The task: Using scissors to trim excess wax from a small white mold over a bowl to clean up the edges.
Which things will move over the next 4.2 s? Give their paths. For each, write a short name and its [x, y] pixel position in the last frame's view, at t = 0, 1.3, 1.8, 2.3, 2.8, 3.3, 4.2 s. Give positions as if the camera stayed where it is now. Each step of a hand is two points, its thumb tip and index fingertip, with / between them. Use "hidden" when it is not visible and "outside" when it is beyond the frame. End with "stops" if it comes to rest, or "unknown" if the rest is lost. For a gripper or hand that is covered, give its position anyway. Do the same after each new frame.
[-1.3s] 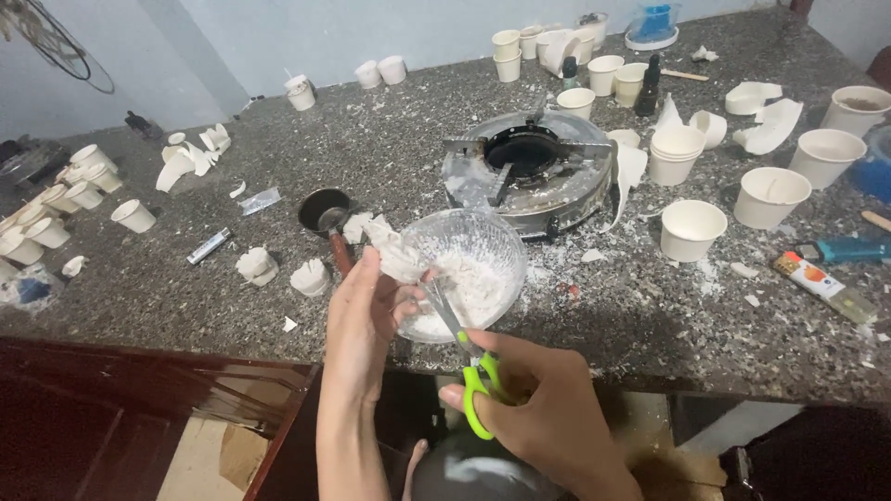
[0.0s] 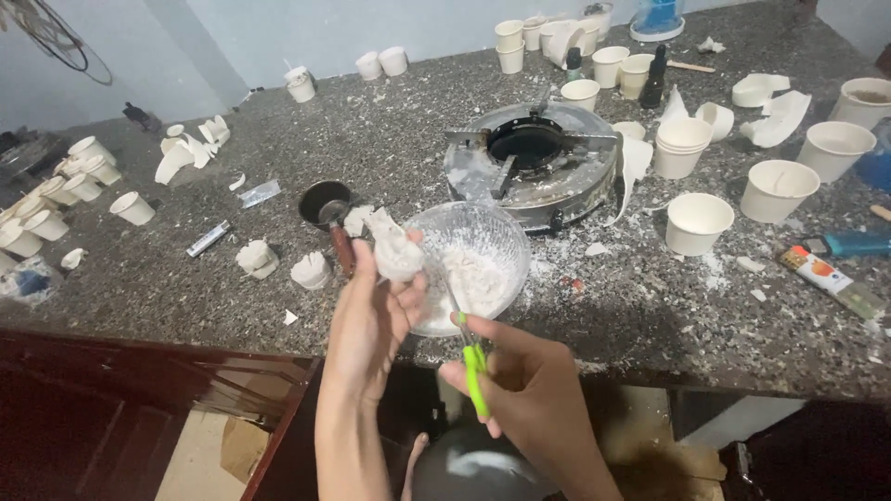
green-handled scissors: [469, 351] [485, 339] [491, 329] [478, 343] [508, 316] [488, 332] [591, 292]
small white wax mold: [397, 252] [404, 252] [397, 255] [401, 262] [400, 263] [397, 251] [292, 269]
left hand: [366, 245]/[420, 237] [377, 256]/[404, 221] [368, 252]/[407, 231] [365, 245]/[417, 234] [364, 245]/[418, 237] [367, 248]/[400, 227] [314, 263]/[273, 239]
right hand: [445, 370]/[451, 316] [493, 353]/[473, 306] [502, 363]/[487, 299] [486, 368]/[473, 325] [507, 343]/[514, 293] [498, 361]/[490, 308] [593, 334]/[599, 277]

